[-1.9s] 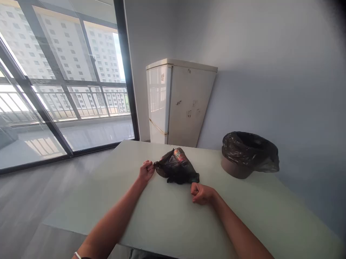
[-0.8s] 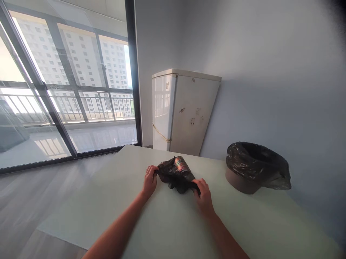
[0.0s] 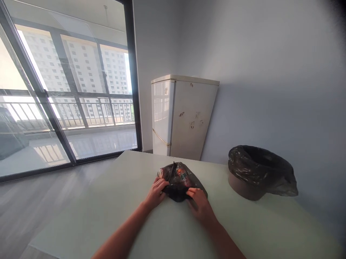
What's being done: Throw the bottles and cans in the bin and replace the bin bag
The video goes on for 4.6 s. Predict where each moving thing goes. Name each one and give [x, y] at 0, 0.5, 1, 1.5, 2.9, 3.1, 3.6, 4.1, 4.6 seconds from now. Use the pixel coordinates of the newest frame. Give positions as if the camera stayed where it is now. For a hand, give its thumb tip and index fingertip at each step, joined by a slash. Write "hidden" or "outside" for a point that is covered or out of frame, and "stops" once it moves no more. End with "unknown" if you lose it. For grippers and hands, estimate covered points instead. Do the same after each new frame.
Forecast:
black plastic bag: [180, 182] [179, 182] [180, 183] [172, 185] [183, 191] [183, 190] [173, 197] stops
clear bottle with teal cap: hidden hidden hidden hidden hidden hidden [181, 190] [147, 174] [129, 166]
left hand: [164, 187]/[170, 186] [158, 187]/[165, 182] [166, 186]/[168, 186] [141, 172]/[143, 173] [158, 175]/[157, 180] [158, 175]/[157, 181] [161, 197]/[167, 182] unknown
right hand: [189, 199]/[186, 194] [201, 191]/[197, 189] [186, 199]/[181, 192] [201, 199]/[196, 205] [178, 206]/[171, 207] [178, 208]/[172, 208] [187, 188]/[190, 185] [175, 191]/[178, 182] [186, 197]/[186, 196]

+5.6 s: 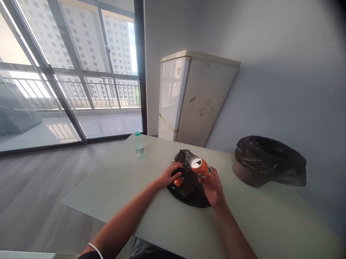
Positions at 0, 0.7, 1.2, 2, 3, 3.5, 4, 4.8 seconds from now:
black plastic bag: [189, 183] [191, 177] [192, 178] [196, 179] [194, 178] [200, 182] [198, 182] hidden
orange soda can: [201, 168] [158, 153] stops
clear bottle with teal cap: hidden hidden hidden hidden [202, 186] [143, 169] [133, 168] [123, 165]
left hand: [181, 173]/[184, 167] [164, 156]/[157, 148] [163, 158]/[157, 150] [176, 170]/[179, 167] [180, 175]/[183, 174] [181, 175]/[181, 178] [182, 176]/[185, 176] unknown
right hand: [209, 175]/[206, 168] [193, 178]/[194, 187] [202, 176]/[202, 170] [208, 178]/[212, 173] [214, 178]/[220, 180] [144, 157]/[149, 160] [129, 180]/[136, 170] [169, 174]/[169, 178]

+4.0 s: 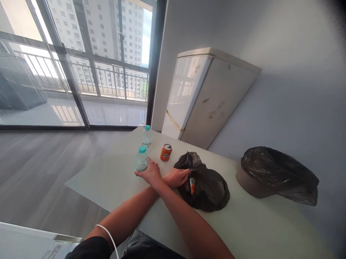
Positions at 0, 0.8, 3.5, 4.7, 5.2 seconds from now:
black plastic bag: [204, 184] hidden [211, 192] [206, 191] [210, 187]
clear bottle with teal cap: [142, 161] [131, 156] stops
right hand: [135, 172]/[142, 163] [177, 172]/[176, 176] [166, 162]/[167, 159] [228, 159]/[225, 159] unknown

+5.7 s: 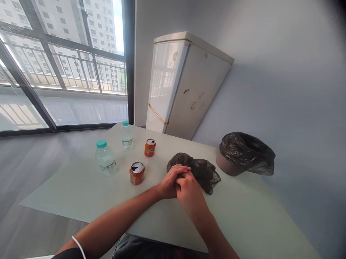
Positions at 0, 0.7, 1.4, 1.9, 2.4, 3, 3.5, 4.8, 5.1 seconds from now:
black plastic bag: [197, 171] [186, 177] [184, 191] [220, 211] [227, 171] [201, 181] [178, 175] [186, 178] [179, 186]
left hand: [188, 188]/[187, 172] [180, 175]/[178, 181] [180, 173]/[179, 180] [178, 170]/[178, 177] [174, 168]/[178, 167] [176, 168]/[175, 163] [188, 191]/[189, 180] [185, 185]/[181, 191] [177, 171]/[185, 195]
right hand: [180, 181]/[174, 183] [176, 207]/[165, 209] [172, 208]/[165, 208] unknown

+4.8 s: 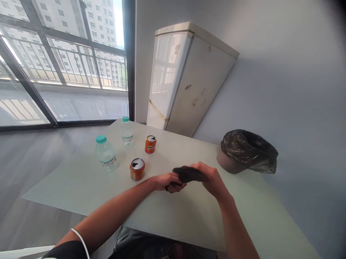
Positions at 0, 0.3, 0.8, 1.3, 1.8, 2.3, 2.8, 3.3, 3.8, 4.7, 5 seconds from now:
black plastic bag: [187, 175] [179, 182] [183, 168] [190, 176] [190, 175] [184, 179] [185, 180] [189, 182] [193, 185] [257, 212] [263, 215]
left hand: [185, 181]/[181, 187] [177, 167]/[185, 191] [183, 174]/[185, 176] [184, 187]/[174, 185] [186, 185]/[180, 188] [182, 170]/[184, 185] [184, 180]/[182, 183] [185, 183]/[184, 186] [185, 176]/[180, 186] [185, 178]/[174, 183] [185, 186]/[170, 185]
right hand: [201, 171]/[193, 168] [197, 175]/[187, 174] [203, 172]/[200, 159] [180, 177]/[174, 172] [188, 169]/[182, 168] [187, 179]/[184, 170] [192, 184]/[188, 171] [194, 180]/[192, 177] [198, 181]/[196, 180] [251, 201]/[255, 205] [259, 158]/[264, 152]

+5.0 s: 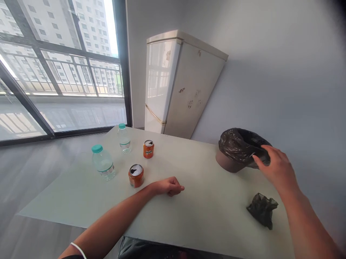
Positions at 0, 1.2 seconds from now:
left hand: [184, 189]/[170, 190] [108, 163]/[91, 161]
right hand: [255, 155]/[259, 149] [206, 172]/[208, 163]

